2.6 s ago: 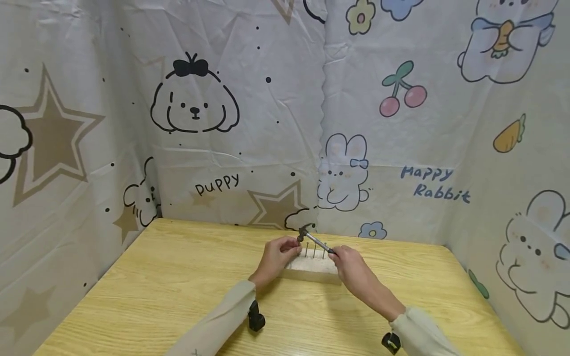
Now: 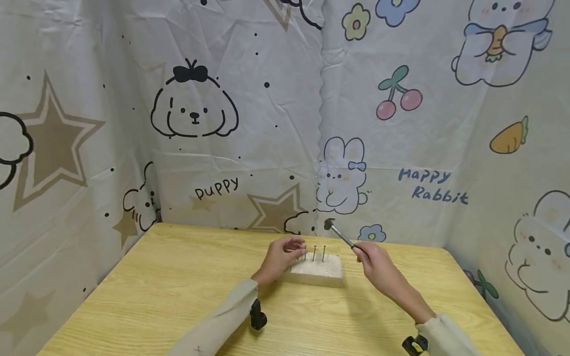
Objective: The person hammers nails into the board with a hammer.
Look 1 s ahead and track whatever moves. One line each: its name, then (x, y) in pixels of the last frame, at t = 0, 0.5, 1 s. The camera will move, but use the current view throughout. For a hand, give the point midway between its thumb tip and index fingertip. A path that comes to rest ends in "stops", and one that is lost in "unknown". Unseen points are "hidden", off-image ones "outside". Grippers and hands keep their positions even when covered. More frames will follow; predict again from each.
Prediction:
small claw hammer: (343, 237) (360, 254) hidden
right hand: (352, 250) (366, 263) unknown

